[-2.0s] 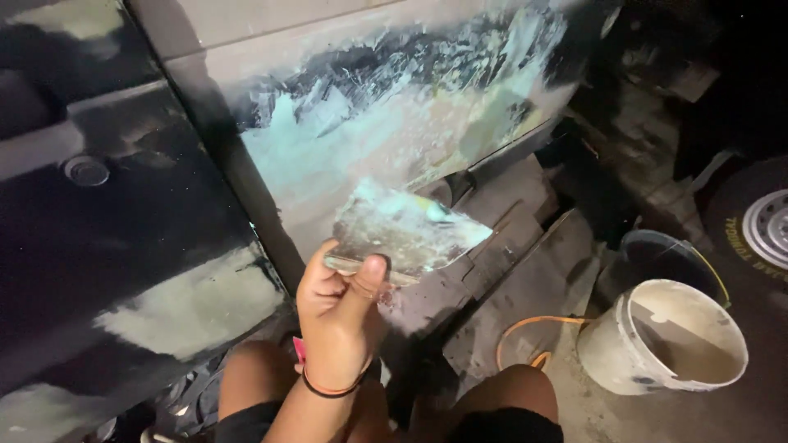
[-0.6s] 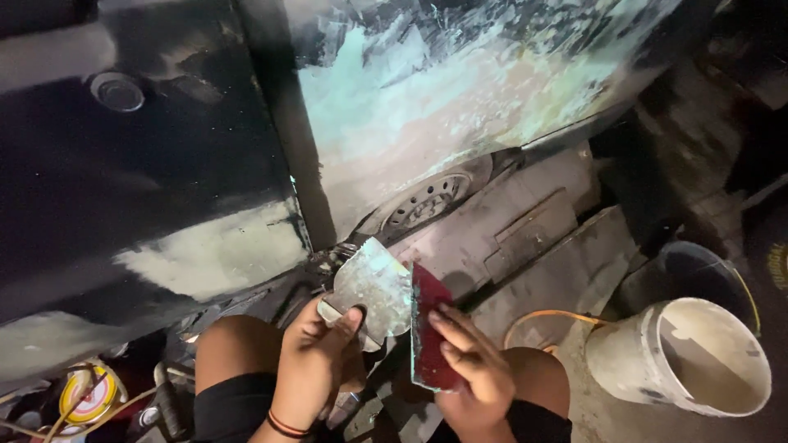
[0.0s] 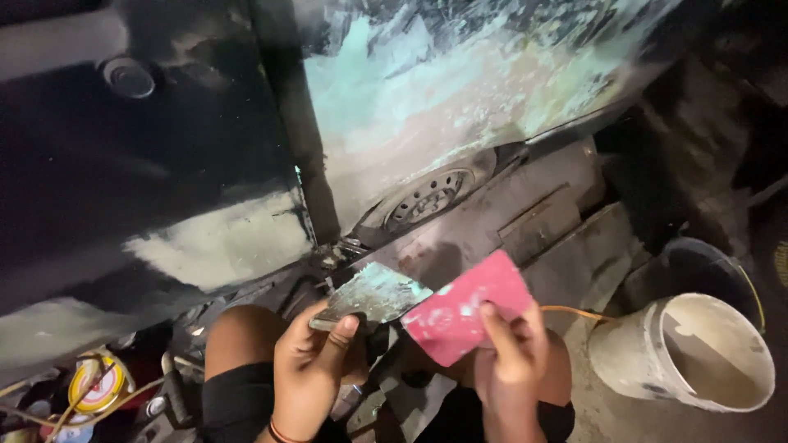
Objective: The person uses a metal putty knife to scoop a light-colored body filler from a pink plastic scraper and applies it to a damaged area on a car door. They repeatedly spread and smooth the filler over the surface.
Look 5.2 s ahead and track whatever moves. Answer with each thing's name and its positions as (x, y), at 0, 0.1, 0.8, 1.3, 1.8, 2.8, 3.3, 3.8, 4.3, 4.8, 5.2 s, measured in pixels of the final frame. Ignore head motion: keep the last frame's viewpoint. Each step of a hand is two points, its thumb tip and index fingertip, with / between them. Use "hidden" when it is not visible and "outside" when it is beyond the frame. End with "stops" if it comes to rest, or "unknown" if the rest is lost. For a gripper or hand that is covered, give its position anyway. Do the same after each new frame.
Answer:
metal putty knife: (371, 297) (374, 301) (378, 281) (377, 281) (378, 276) (377, 291) (370, 284) (382, 284) (374, 279) (368, 273) (383, 291)
pink plastic scraper: (468, 308) (457, 305) (425, 313) (485, 293) (474, 293) (431, 293) (432, 294) (458, 295) (440, 307) (494, 293) (456, 290)
left hand: (350, 321)/(348, 309) (356, 324)/(361, 309) (365, 302)/(364, 297) (353, 303)/(349, 289) (357, 297)/(355, 285) (362, 313)/(363, 296) (351, 305)/(352, 291) (365, 308)/(358, 289) (355, 297)/(353, 291) (344, 293)/(340, 292) (365, 312)/(367, 297)
right hand: (488, 313)/(496, 293) (474, 307)/(485, 290) (435, 336)/(427, 326) (505, 302)/(517, 276) (483, 310)/(498, 306) (451, 294)/(456, 282) (453, 322)/(444, 306) (477, 304)/(489, 290) (452, 345)/(454, 325) (514, 301)/(527, 279) (477, 293)/(485, 288)

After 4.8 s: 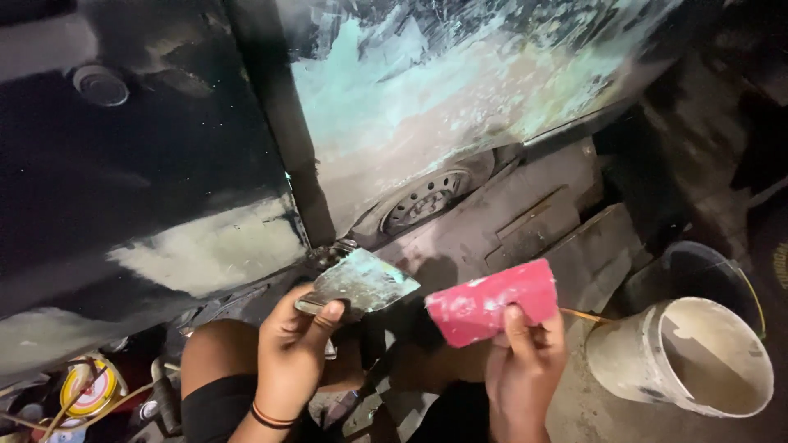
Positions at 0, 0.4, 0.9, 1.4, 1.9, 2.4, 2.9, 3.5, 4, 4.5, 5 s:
metal putty knife: (362, 283) (377, 303) (386, 309) (379, 286) (371, 289) (376, 288) (384, 286) (371, 290) (385, 299) (387, 287) (376, 294)
pink plastic scraper: (492, 303) (453, 300) (452, 301) (448, 291) (440, 291) (450, 293) (482, 300) (501, 303) (472, 303) (473, 298) (453, 303)
left hand: (337, 304)/(333, 303) (358, 326)/(361, 309) (368, 331)/(374, 316) (361, 317)/(357, 297) (347, 303)/(345, 304) (355, 310)/(351, 292) (359, 308)/(354, 293) (345, 308)/(346, 296) (369, 321)/(364, 311) (371, 316)/(365, 298) (353, 308)/(350, 313)
right hand: (513, 311)/(526, 289) (475, 304)/(483, 298) (475, 304)/(483, 299) (470, 299)/(483, 281) (457, 314)/(451, 310) (471, 296)/(477, 289) (498, 320)/(517, 324) (515, 318)/(537, 318) (494, 305)/(504, 307) (494, 311)/(509, 291) (471, 326)/(468, 312)

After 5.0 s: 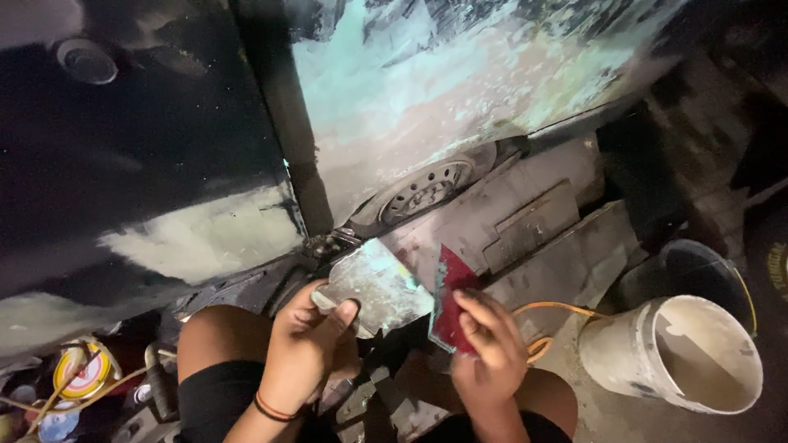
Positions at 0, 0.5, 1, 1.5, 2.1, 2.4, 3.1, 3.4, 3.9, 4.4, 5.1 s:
metal putty knife: (374, 289) (381, 304) (388, 311) (396, 345) (395, 321) (369, 276) (385, 292) (379, 261) (365, 233) stops
pink plastic scraper: (453, 302) (472, 309) (455, 308) (458, 336) (493, 340) (478, 302) (454, 278) (439, 250) (448, 190) (396, 114) (423, 137)
left hand: (350, 303)/(347, 308) (363, 322)/(360, 306) (369, 331)/(371, 314) (350, 370)/(380, 351) (367, 343)/(370, 321) (348, 294)/(351, 282) (369, 315)/(374, 299) (363, 285)/(364, 268) (347, 245)/(346, 240) (352, 247)/(353, 240) (348, 250)/(345, 248)
right hand: (469, 324)/(468, 312) (498, 315)/(508, 305) (480, 311)/(490, 294) (485, 334)/(488, 308) (517, 338)/(510, 321) (500, 303)/(492, 283) (470, 280)/(478, 270) (455, 253)/(463, 248) (464, 194)/(463, 207) (406, 117)/(410, 120) (431, 137)/(456, 134)

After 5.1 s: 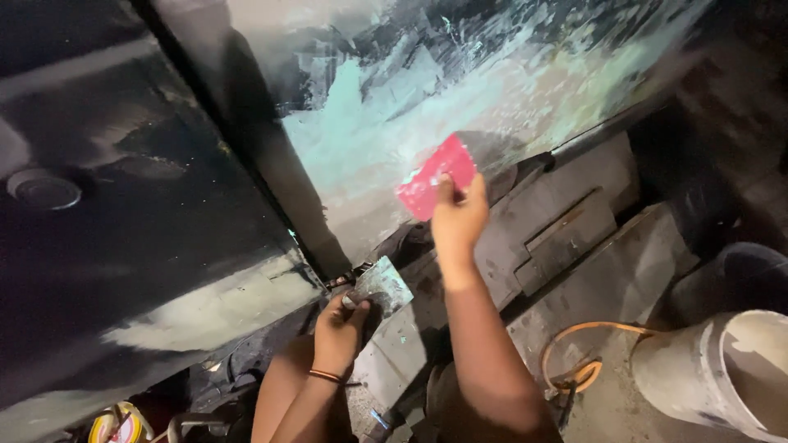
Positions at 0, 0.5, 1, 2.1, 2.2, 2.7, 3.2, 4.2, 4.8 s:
metal putty knife: (380, 288) (376, 287) (381, 289) (360, 286) (359, 286) (371, 288) (356, 286) (356, 285) (348, 288)
pink plastic scraper: (437, 177) (398, 159) (455, 171) (405, 174) (398, 175) (426, 195) (409, 186) (385, 189) (349, 191)
left hand: (367, 303)/(364, 301) (363, 304)/(360, 295) (365, 303)/(362, 306) (345, 303)/(341, 290) (344, 302)/(342, 293) (356, 303)/(348, 290) (342, 304)/(336, 292) (345, 305)/(338, 298) (346, 306)/(346, 304)
right hand: (445, 178)/(473, 169) (396, 178)/(407, 148) (464, 176)/(458, 182) (404, 187)/(401, 182) (397, 190)/(391, 189) (437, 191)/(441, 190) (421, 179)/(415, 205) (390, 186)/(382, 194) (356, 212)/(353, 194)

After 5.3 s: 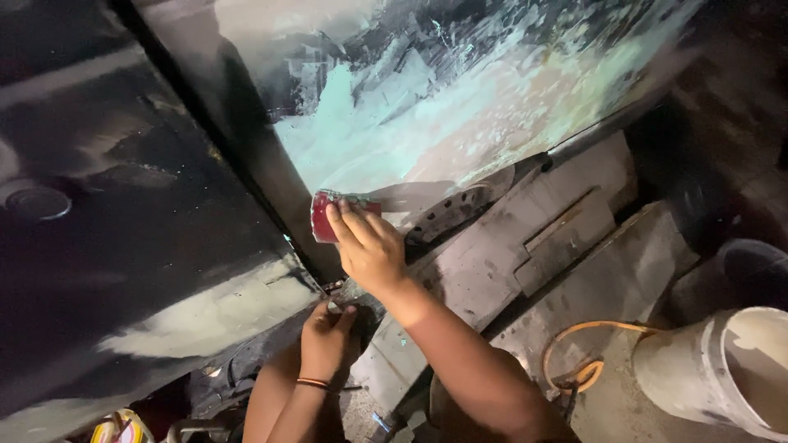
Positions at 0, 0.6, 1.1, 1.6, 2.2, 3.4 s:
metal putty knife: (352, 295) (373, 289) (392, 260) (392, 258) (396, 274) (403, 307)
pink plastic scraper: (339, 217) (370, 236) (463, 242) (428, 260) (467, 258) (448, 309)
left hand: (352, 308)/(348, 307) (359, 307)/(359, 299) (374, 270)/(371, 264) (379, 271)/(378, 263) (378, 283)/(376, 275) (368, 299)/(390, 298)
right hand: (342, 225)/(330, 208) (389, 245)/(354, 233) (475, 254)/(472, 248) (435, 269)/(426, 260) (476, 251)/(492, 237) (435, 297)/(422, 275)

